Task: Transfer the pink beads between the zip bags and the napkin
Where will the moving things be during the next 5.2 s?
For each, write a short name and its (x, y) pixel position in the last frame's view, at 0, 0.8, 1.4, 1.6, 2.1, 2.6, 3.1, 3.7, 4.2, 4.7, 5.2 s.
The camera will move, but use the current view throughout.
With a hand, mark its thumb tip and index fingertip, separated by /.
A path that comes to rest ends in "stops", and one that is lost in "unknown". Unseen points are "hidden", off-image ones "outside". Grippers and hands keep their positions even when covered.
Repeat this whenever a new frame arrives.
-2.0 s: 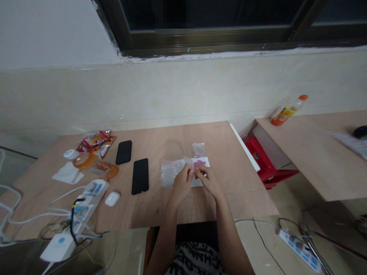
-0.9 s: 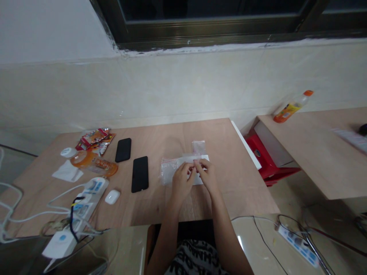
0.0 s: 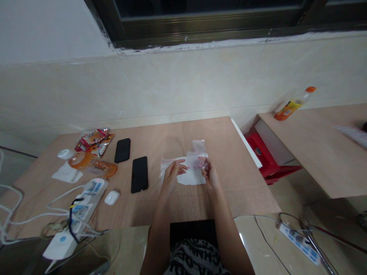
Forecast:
small clear zip bag: (195, 161) (191, 161) (186, 169) (185, 171) (165, 153) (161, 162) (164, 158) (167, 158) (170, 156) (163, 163) (163, 163)
left hand: (178, 160)/(185, 161) (181, 162)/(182, 161) (188, 177)/(188, 169) (188, 177)/(188, 172) (177, 168)/(173, 165) (168, 172)/(164, 172) (177, 168)/(162, 160) (172, 168)/(162, 157) (179, 164)/(172, 155) (175, 163)/(168, 156) (174, 159)/(161, 152)
right hand: (206, 159)/(200, 159) (203, 159)/(201, 164) (194, 163)/(196, 172) (196, 161)/(198, 169) (213, 155)/(211, 165) (213, 153)/(210, 162) (208, 152)/(205, 159) (210, 152)/(205, 159) (211, 152)/(205, 159) (205, 148)/(207, 146) (206, 149)/(207, 145)

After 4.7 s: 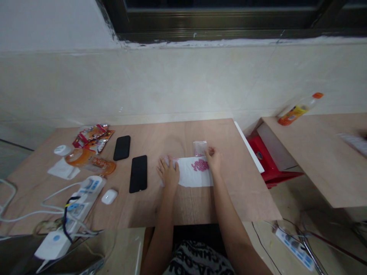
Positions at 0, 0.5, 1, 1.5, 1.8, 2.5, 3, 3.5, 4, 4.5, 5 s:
small clear zip bag: (200, 148) (200, 148) (201, 146) (190, 160) (188, 162) (193, 161) (195, 164) (194, 166) (197, 175) (195, 172) (193, 171)
left hand: (176, 164)/(169, 156) (175, 160)/(162, 152) (170, 158)/(164, 152) (179, 158)/(180, 157) (183, 162)/(181, 160) (194, 165)/(189, 164) (196, 171)/(193, 171) (188, 166)/(187, 174) (205, 187)/(201, 161) (196, 178)/(194, 167) (194, 176)/(194, 166)
right hand: (207, 150)/(209, 148) (208, 151)/(209, 147) (209, 149)/(207, 144) (198, 164)/(198, 165) (198, 167)/(197, 169) (194, 164)/(193, 170) (196, 167)/(197, 175) (199, 168)/(202, 177) (201, 172)/(203, 180) (203, 170)/(204, 176) (193, 170)/(194, 174)

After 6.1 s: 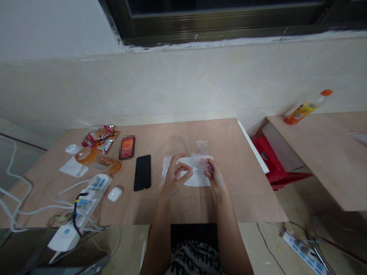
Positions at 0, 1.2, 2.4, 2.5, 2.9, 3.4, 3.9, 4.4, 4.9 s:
small clear zip bag: (195, 163) (188, 175) (171, 163) (171, 162) (173, 160) (173, 158) (173, 163) stops
left hand: (192, 171)/(186, 155) (187, 168)/(183, 163) (163, 167)/(161, 160) unknown
right hand: (208, 158)/(202, 162) (200, 161)/(205, 171) (218, 152)/(214, 161) (218, 152)/(214, 161) (217, 151)/(211, 159) (216, 151)/(211, 159) (215, 151)/(210, 159) (217, 152)/(212, 160) (218, 152)/(212, 160)

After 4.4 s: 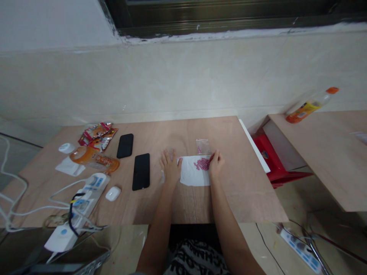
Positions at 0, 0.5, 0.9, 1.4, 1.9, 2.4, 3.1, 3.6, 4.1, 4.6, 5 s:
small clear zip bag: (202, 147) (202, 147) (202, 145) (200, 147) (188, 150) (194, 159) (195, 158) (195, 158) (196, 160) stops
left hand: (181, 159)/(174, 149) (198, 155)/(199, 151) (203, 151)/(203, 150) (196, 146)/(197, 146) (181, 153)/(184, 153) (181, 154)/(182, 156) (198, 164)/(198, 162) (195, 163)/(197, 162) (197, 164)/(200, 164) (198, 165)/(200, 168) (197, 165)/(199, 168)
right hand: (218, 151)/(212, 159) (219, 151)/(212, 159) (218, 152)/(211, 158) (218, 151)/(211, 159) (209, 151)/(203, 153) (204, 161)/(202, 164) (197, 166)/(197, 166) (197, 168)/(196, 165) (199, 165)/(198, 167) stops

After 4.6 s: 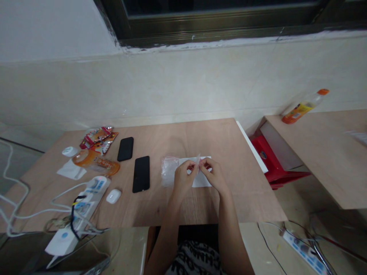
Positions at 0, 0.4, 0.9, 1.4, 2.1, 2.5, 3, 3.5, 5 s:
small clear zip bag: (196, 161) (196, 161) (199, 161) (196, 166) (196, 163) (190, 170) (190, 173) (190, 172) (168, 168)
left hand: (197, 166)/(198, 168) (196, 166)/(197, 169) (193, 166)/(195, 168) (190, 160)/(193, 161) (190, 163)/(187, 163) (181, 162)/(183, 161) (189, 170)/(183, 162) (187, 170)/(182, 163) (164, 175)/(163, 171)
right hand: (199, 165)/(199, 168) (199, 165)/(199, 168) (208, 163)/(208, 166) (206, 167)/(206, 170) (201, 165)/(201, 172) (200, 162)/(194, 168) (199, 163)/(201, 172) (200, 163)/(201, 173) (215, 149)/(213, 158)

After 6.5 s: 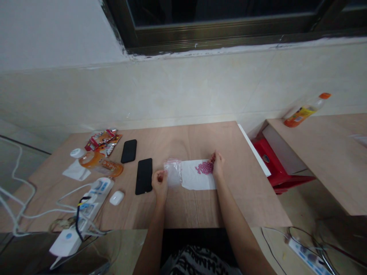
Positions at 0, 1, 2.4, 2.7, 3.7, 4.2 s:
right hand: (217, 150)/(214, 158) (221, 154)/(217, 164) stops

